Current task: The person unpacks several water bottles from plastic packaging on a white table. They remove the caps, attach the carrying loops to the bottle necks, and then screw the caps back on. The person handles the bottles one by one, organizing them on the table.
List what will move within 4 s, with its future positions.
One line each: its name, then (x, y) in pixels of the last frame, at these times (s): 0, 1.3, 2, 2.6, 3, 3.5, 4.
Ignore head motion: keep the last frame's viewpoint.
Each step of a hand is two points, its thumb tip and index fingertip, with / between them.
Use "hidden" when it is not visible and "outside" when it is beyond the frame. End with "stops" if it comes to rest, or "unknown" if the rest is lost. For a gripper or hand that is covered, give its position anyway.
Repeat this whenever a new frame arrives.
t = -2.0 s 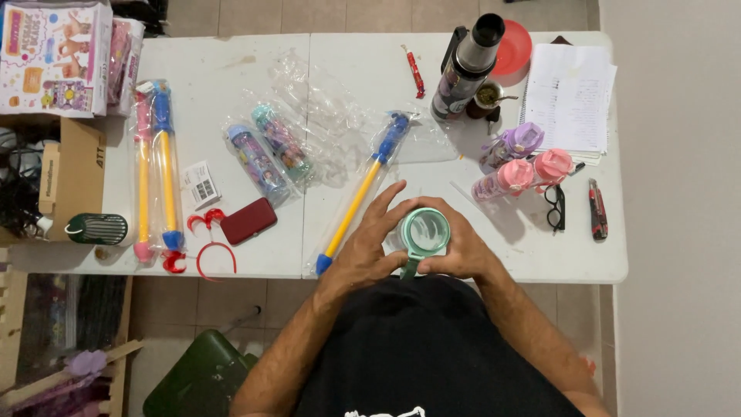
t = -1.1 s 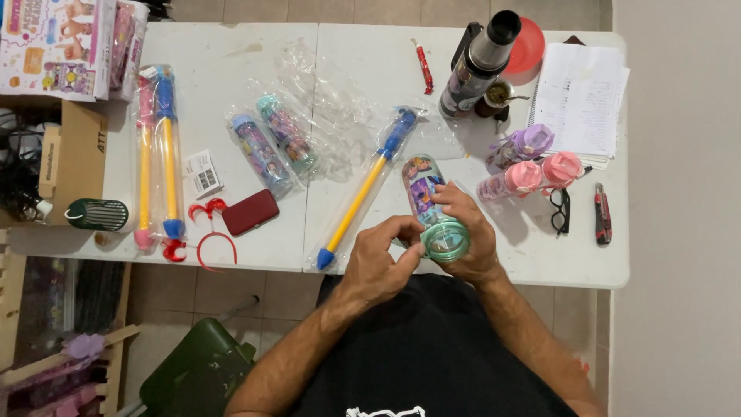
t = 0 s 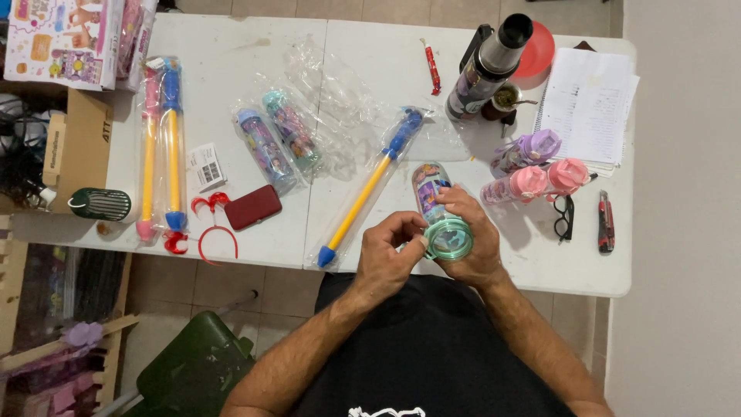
green bottle with purple cartoon print: (439, 211) (445, 218) (447, 220) (444, 227) (443, 231) (436, 233) (424, 246)
green carrying loop: (427, 241) (427, 254) (423, 262) (422, 274) (421, 281) (413, 284) (399, 287)
left hand: (423, 239)/(426, 224) (432, 238)/(427, 235) (433, 241)/(426, 246) (434, 247)/(425, 260) (435, 254)/(420, 270) (432, 255)/(408, 271) (422, 254)/(391, 276)
right hand: (415, 242)/(444, 209) (420, 250)/(446, 215) (423, 252)/(442, 224) (424, 260)/(436, 232) (424, 268)/(431, 239) (413, 272)/(419, 243) (404, 276)/(417, 255)

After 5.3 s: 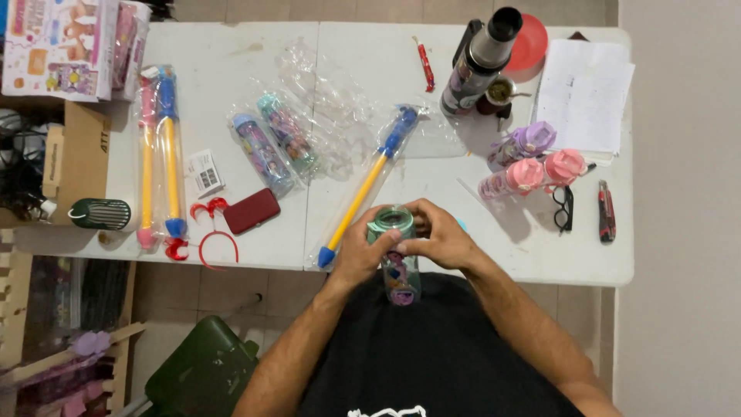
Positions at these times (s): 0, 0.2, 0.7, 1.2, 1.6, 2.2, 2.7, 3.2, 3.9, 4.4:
green bottle with purple cartoon print: (398, 257) (397, 255) (396, 255) (405, 254) (406, 256) (406, 257) (403, 252) (402, 248) (381, 241) (400, 241)
turquoise bottle cap: (462, 226) (462, 226) (462, 226) (462, 226) (462, 226) (462, 226) (462, 226) (462, 226) (459, 229) (513, 225)
green carrying loop: (388, 231) (385, 227) (381, 224) (395, 220) (403, 221) (407, 225) (402, 217) (400, 219) (387, 226) (393, 234)
left hand: (401, 232)/(393, 206) (397, 226)/(391, 203) (394, 222)/(387, 203) (410, 237)/(406, 204) (419, 238)/(409, 206) (425, 247)/(402, 217) (422, 242)/(394, 209) (385, 213)/(403, 205) (395, 260)/(378, 220) (407, 260)/(403, 220)
right hand: (397, 250)/(396, 210) (392, 245)/(402, 213) (388, 236)/(401, 214) (405, 235)/(417, 218) (414, 235)/(420, 218) (421, 238)/(425, 225) (415, 235)/(417, 234) (418, 267)/(422, 236) (442, 238)/(451, 217) (486, 244)/(498, 223)

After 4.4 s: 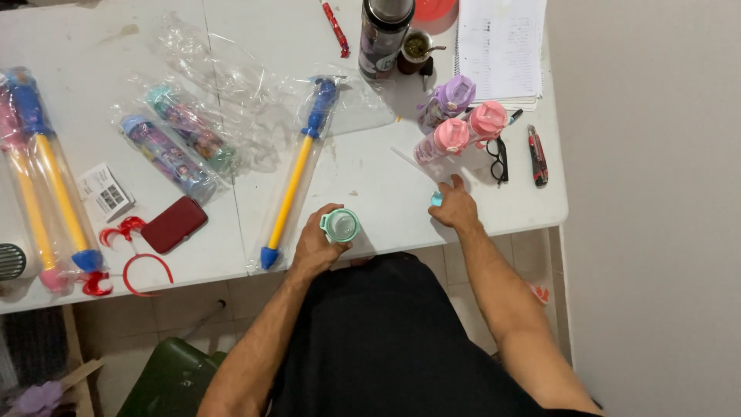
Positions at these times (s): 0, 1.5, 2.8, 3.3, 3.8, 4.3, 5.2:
green bottle with purple cartoon print: (338, 229) (335, 233) (335, 233) (335, 233) (335, 233) (335, 233) (322, 228)
turquoise bottle cap: (437, 199) (217, 260) (48, 292) outside outside (260, 255) (108, 287)
clear plastic straw: (415, 163) (343, 173) (318, 204) (319, 207) (323, 203) (390, 217) hidden
left hand: (350, 246)/(338, 206) (290, 196)/(308, 192) (266, 221)/(263, 230) (273, 224)/(271, 229) (276, 214)/(279, 220) (299, 260)/(302, 241) (315, 256)/(328, 208)
right hand: (431, 211)/(440, 187) (391, 196)/(356, 180) (318, 219)/(331, 171) (295, 232)/(309, 178) (298, 226)/(316, 178) (393, 245)/(412, 196) (348, 247)/(343, 205)

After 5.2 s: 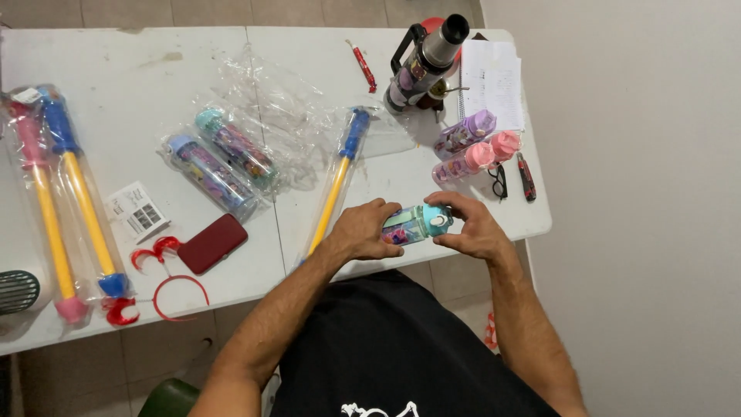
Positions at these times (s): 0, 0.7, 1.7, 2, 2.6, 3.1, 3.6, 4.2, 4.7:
green bottle with purple cartoon print: (397, 228) (392, 224) (390, 228) (389, 230) (369, 256) (388, 257) (478, 192) (477, 183) (476, 182)
turquoise bottle cap: (437, 219) (436, 216) (429, 219) (428, 220) (423, 237) (422, 239) (500, 191) (500, 173) (501, 174)
green carrying loop: (402, 218) (400, 219) (395, 216) (395, 218) (396, 234) (393, 244) (481, 190) (474, 178) (475, 176)
left hand: (399, 251)/(400, 211) (393, 249)/(397, 204) (394, 257)/(396, 209) (395, 257)/(397, 212) (391, 277)/(395, 245) (401, 281)/(401, 241) (396, 279)/(399, 253) (261, 201)/(234, 189) (278, 192)/(280, 188)
right hand: (433, 239)/(430, 203) (428, 211)/(434, 210) (448, 203)/(444, 183) (442, 214)/(446, 180) (414, 254)/(416, 210) (410, 238)/(418, 230) (488, 202)/(507, 177) (484, 184)/(501, 156) (483, 235)/(488, 228)

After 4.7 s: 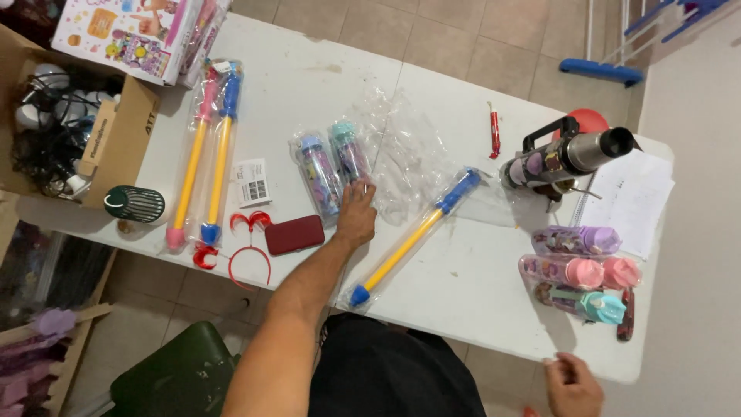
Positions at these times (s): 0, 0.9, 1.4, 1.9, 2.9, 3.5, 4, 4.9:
green bottle with blue cartoon print: (352, 159) (340, 171) (328, 168) (318, 158) (325, 156) (381, 67) (385, 212) (468, 362)
turquoise bottle cap: (343, 131) (335, 134) (329, 132) (318, 118) (333, 120) (409, 34) (428, 194) (513, 375)
blue-capped bottle in plastic bag: (321, 176) (302, 167) (292, 161) (289, 152) (280, 159) stops
clear plastic bottle bag: (353, 162) (341, 176) (331, 175) (322, 168) (321, 184) (325, 166) stops
pile of crumpled clear wrappers: (403, 151) (405, 147) (402, 167) stops
dark red case: (294, 234) (258, 241) (280, 247) stops
left hand: (368, 220)/(370, 218) (315, 211)/(311, 214) (305, 203)/(310, 184) (316, 204)/(324, 152) (295, 175)/(306, 167) (290, 172)/(297, 175) (354, 242)/(356, 186) (454, 385)/(470, 351)
right hand: (551, 361)/(559, 356) (379, 189)/(409, 163) (329, 180)/(359, 176) (338, 128)/(345, 112) (327, 116)/(343, 130) (398, 33)/(414, 31) (414, 201)/(436, 182) (498, 356)/(487, 340)

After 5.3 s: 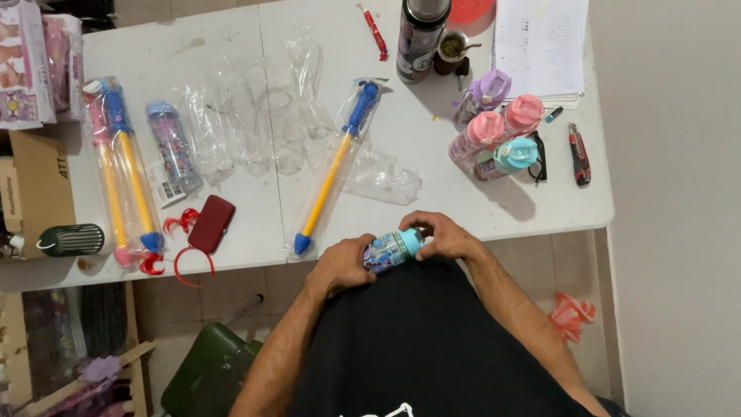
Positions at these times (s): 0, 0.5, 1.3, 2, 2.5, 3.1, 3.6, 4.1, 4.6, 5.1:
green bottle with blue cartoon print: (382, 253) (382, 234) (380, 226) (376, 223) (376, 223) (377, 224) (374, 212) (358, 211) (309, 233) (358, 223)
turquoise bottle cap: (412, 241) (413, 223) (443, 217) stops
clear plastic straw: hidden hidden hidden hidden hidden hidden hidden (405, 229) (439, 199) (457, 197)
empty clear plastic bag: (382, 178) (382, 178) (382, 178) (372, 174) (294, 66) (309, 79) stops
left hand: (373, 281)/(375, 246) (372, 261)/(369, 228) (383, 242)/(379, 208) (343, 199)/(343, 190) (284, 73)/(261, 44) (319, 193)/(322, 165) (370, 236)/(378, 194) (360, 231)/(385, 194) (331, 246)/(320, 222) (353, 247)/(374, 204)
right hand: (418, 259)/(401, 229) (415, 211)/(407, 206) (440, 229)/(445, 208) (399, 186)/(398, 170) (413, 171)/(414, 149) (373, 243)/(370, 206) (406, 228)/(402, 215) (406, 236)/(405, 231) (463, 210)/(465, 200) (398, 255)/(393, 237)

